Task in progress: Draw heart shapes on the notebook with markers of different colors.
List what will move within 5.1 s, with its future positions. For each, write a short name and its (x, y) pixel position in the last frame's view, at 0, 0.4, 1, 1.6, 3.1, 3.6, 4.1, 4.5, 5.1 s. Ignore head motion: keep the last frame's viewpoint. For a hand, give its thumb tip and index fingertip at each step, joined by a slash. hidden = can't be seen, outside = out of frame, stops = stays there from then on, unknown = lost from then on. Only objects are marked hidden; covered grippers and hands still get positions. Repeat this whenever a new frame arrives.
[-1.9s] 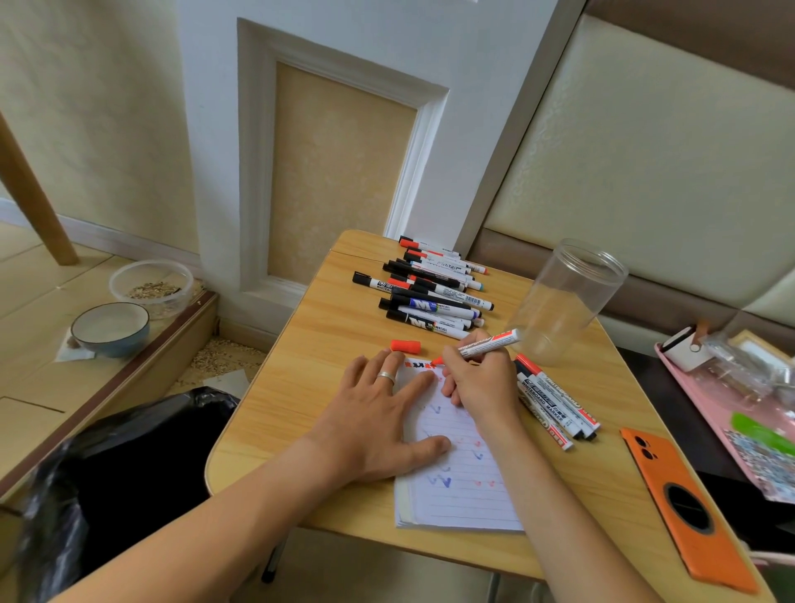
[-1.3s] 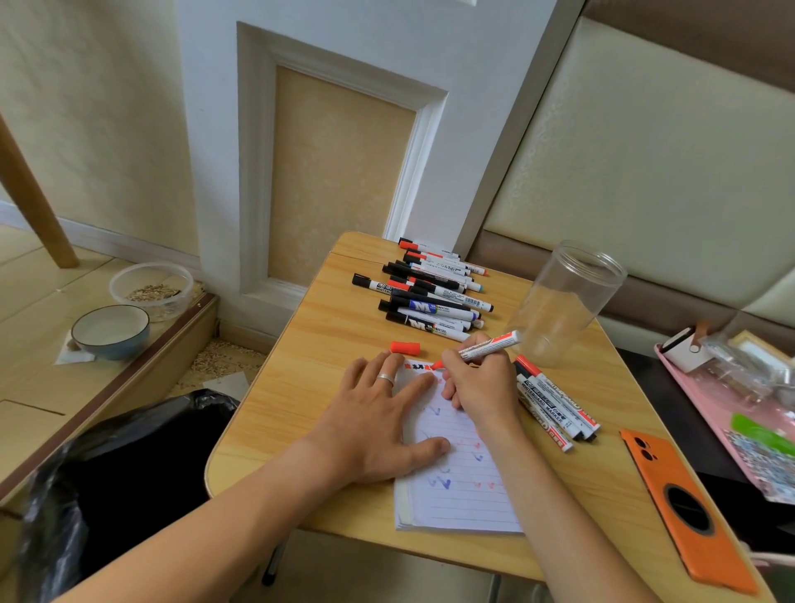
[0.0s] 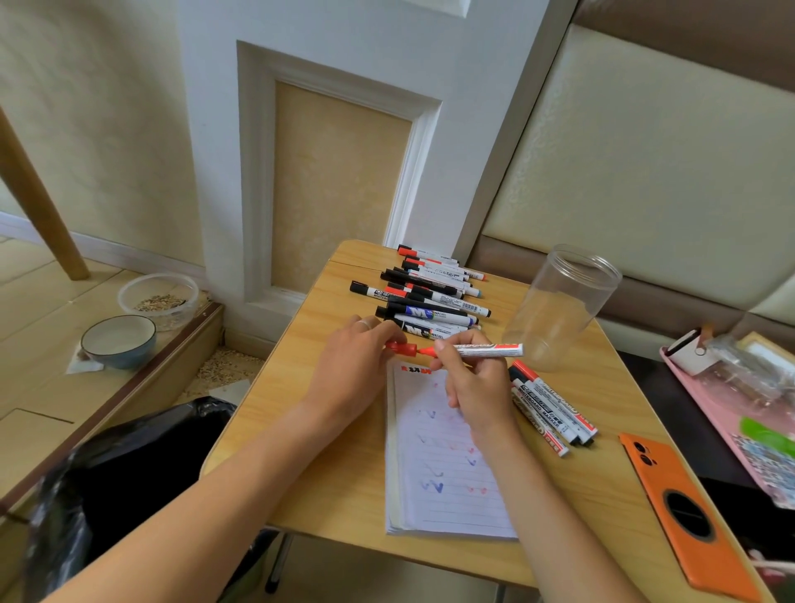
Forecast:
white marker with red tip: (479, 351) (468, 347) (432, 360) (423, 360) (538, 430) (527, 413) (531, 418) (535, 422) (542, 431)
red marker cap: (402, 349) (412, 362) (394, 366) (388, 362) (497, 385) stops
white marker with black label: (429, 332) (429, 332) (429, 332) (429, 332) (429, 332) (429, 332) (427, 333) (425, 337) (440, 387)
black marker cap: (392, 323) (392, 323) (392, 323) (392, 323) (392, 323) (392, 323) (392, 323) (393, 322) (416, 371)
left hand: (397, 347)/(403, 336) (432, 364)/(429, 351) (436, 383)/(429, 349) (420, 363)/(413, 364) (423, 447)/(417, 407) (423, 441)/(420, 407) (417, 439)/(419, 400) (418, 427)/(421, 398) (413, 415)/(416, 403)
right hand: (440, 341)/(445, 352) (433, 342)/(434, 355) (443, 344)/(447, 361) (433, 346)/(442, 365) (527, 427)/(529, 418) (518, 407)/(528, 404) (442, 330)/(440, 326) (428, 335)/(431, 330) (443, 391)/(444, 388)

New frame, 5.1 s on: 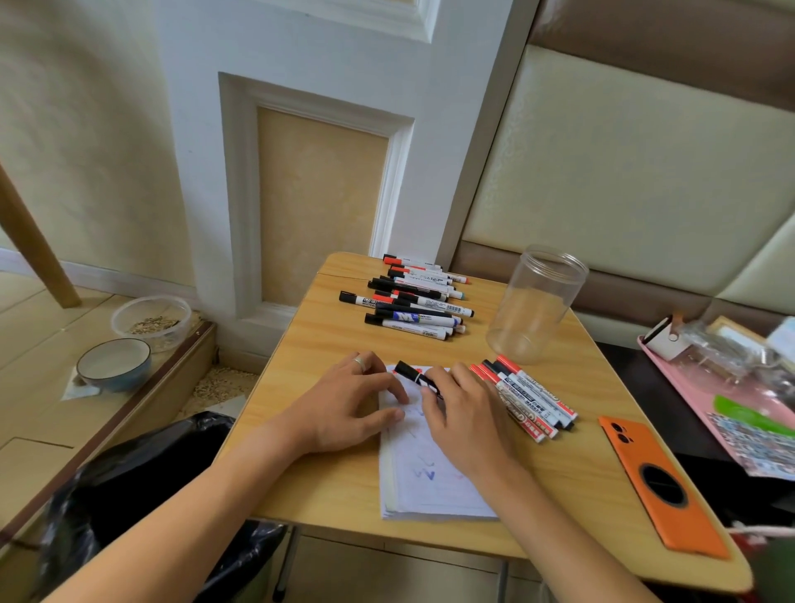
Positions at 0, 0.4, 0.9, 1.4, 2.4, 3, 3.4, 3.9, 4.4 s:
white marker with black label: (429, 384) (414, 389) (410, 395) (419, 397) (429, 388) (466, 364) (478, 345) (477, 351) (473, 352)
black marker cap: (405, 370) (394, 382) (380, 375) (366, 369) (390, 354) stops
left hand: (404, 410)/(406, 399) (394, 383)/(396, 379) (407, 380)/(395, 393) (382, 366)/(381, 372) (393, 367)/(383, 352) (413, 448)/(420, 397) (418, 458)/(419, 398) stops
right hand: (430, 387)/(431, 384) (418, 395)/(416, 386) (407, 395)/(416, 396) (403, 398)/(424, 405) (417, 387)/(431, 397) (474, 362)/(462, 329) (441, 337)/(442, 344) (437, 356)/(447, 357) (433, 358)/(442, 360)

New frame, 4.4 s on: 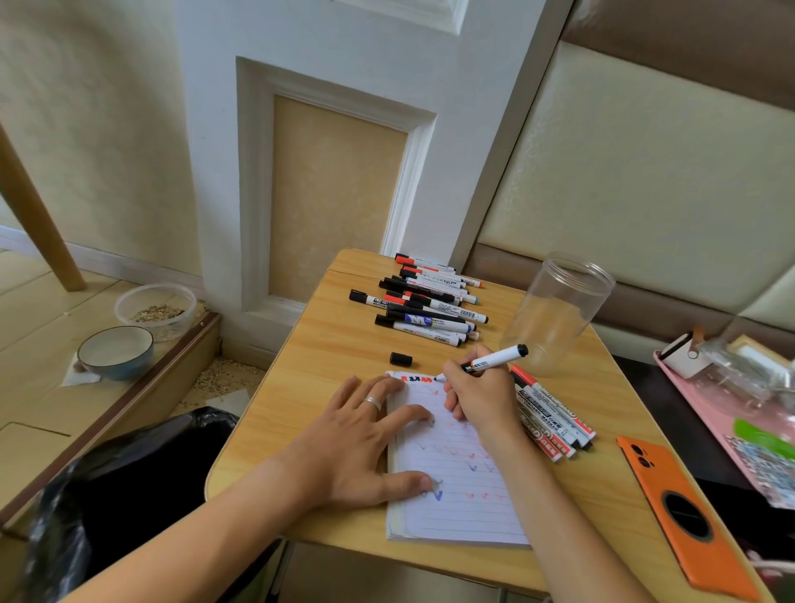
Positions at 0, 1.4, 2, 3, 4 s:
white marker with black label: (488, 362) (493, 360) (491, 360) (484, 365) (429, 364)
black marker cap: (401, 359) (401, 359) (401, 359) (414, 355) (384, 364)
left hand: (429, 475)/(429, 409) (428, 476)/(430, 408) (432, 467)/(433, 409) (409, 351)/(414, 342) (423, 373)/(422, 350)
right hand: (446, 366)/(456, 368) (451, 367)/(458, 371) (448, 367)/(457, 372) (434, 353)/(444, 359) (444, 349)/(440, 366)

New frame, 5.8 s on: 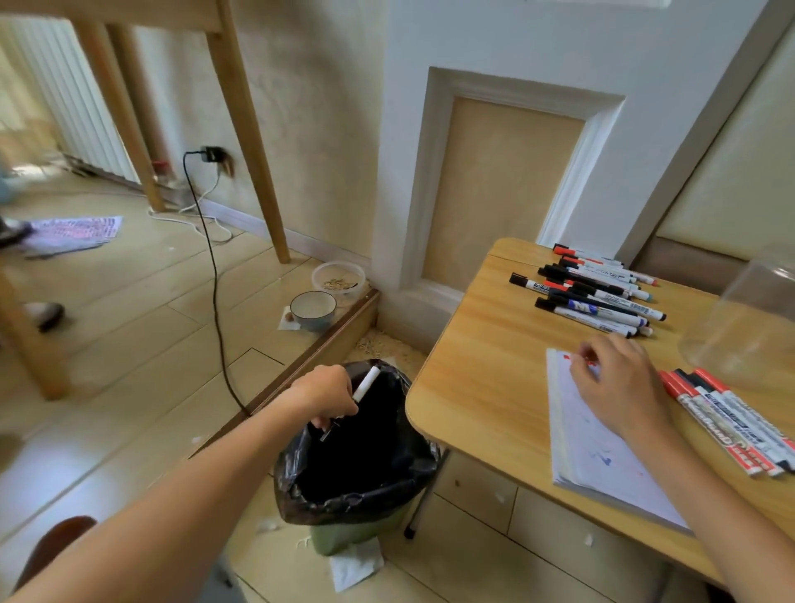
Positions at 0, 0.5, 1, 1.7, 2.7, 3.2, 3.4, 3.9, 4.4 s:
white marker with black label: (361, 389) (365, 397) (369, 471) hidden hidden hidden hidden hidden hidden
black marker cap: (328, 430) (342, 457) (356, 486) hidden hidden hidden hidden hidden hidden
white and blue marker: (606, 313) (606, 313) (606, 313) (606, 313) (579, 298) (612, 377) (602, 377) (603, 382) (604, 388)
black marker cap: (558, 298) (558, 298) (558, 298) (558, 298) (563, 287) (593, 364) (585, 366) (574, 351) (563, 336)
left hand: (348, 406)/(341, 413) (352, 411)/(345, 409) (386, 312)/(391, 312) (584, 371)/(567, 333) (597, 390)/(569, 322) (595, 393)/(570, 323) (596, 370)/(596, 361) (592, 362)/(574, 378) (566, 339)/(571, 335)
right hand: (578, 356)/(580, 359) (580, 355)/(581, 361) (579, 354)/(583, 362) (600, 352)/(596, 351) (589, 307)/(592, 294) (612, 374)/(615, 378) (605, 385)/(606, 372) (597, 380)/(596, 382) (585, 377)/(616, 387)

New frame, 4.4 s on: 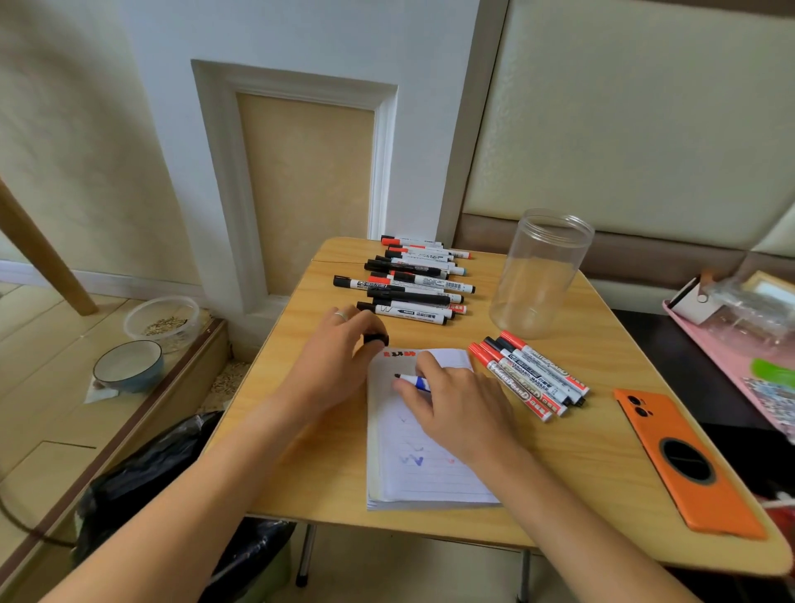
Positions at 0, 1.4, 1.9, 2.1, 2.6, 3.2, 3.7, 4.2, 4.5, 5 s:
white and blue marker: (419, 382) (451, 335) (466, 325) (470, 320) (472, 328) (470, 328) (470, 327) (469, 329) (472, 327) (475, 323)
left hand: (380, 340)/(384, 334) (417, 414)/(442, 389) (423, 435)/(448, 391) (426, 446)/(446, 391) stops
right hand: (395, 378)/(427, 379) (453, 310)/(438, 299) (432, 314)/(430, 318) (428, 321)/(434, 329) (430, 336)/(444, 339) (429, 337)/(441, 341) (430, 337)/(442, 341) (428, 337)/(442, 341) (433, 337)/(444, 341) (431, 328)/(444, 336)

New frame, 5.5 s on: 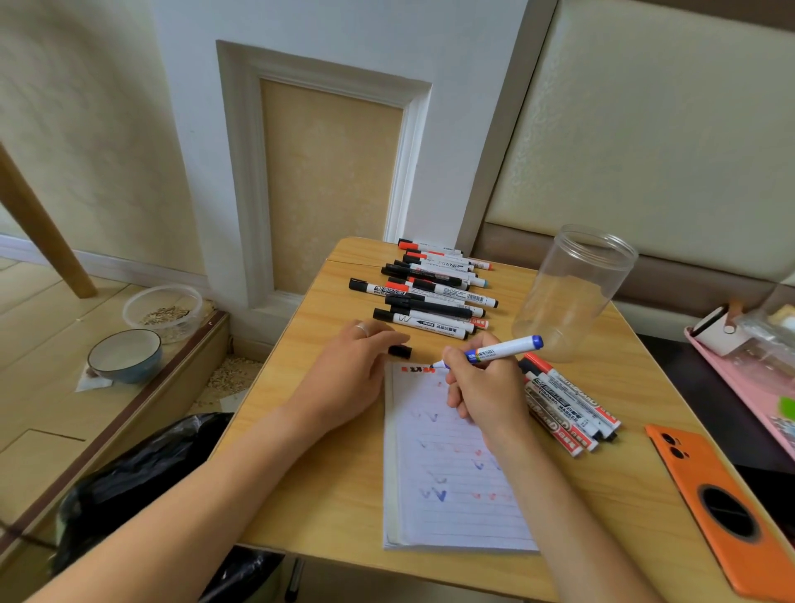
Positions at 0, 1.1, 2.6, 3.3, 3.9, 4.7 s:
white and blue marker: (496, 352) (459, 344) (390, 352) (160, 476) (184, 597) hidden
black marker cap: (400, 352) (395, 349) (355, 358) (112, 534) hidden hidden
left hand: (382, 352)/(407, 337) (416, 352)/(413, 344) (371, 358)/(372, 345) (152, 489)/(143, 492) (225, 353)/(238, 343) (435, 405)/(404, 336)
right hand: (449, 351)/(459, 360) (465, 317)/(447, 339) (411, 358)/(432, 336) (405, 373)/(410, 373) (394, 373)/(399, 373) (426, 323)/(422, 318)

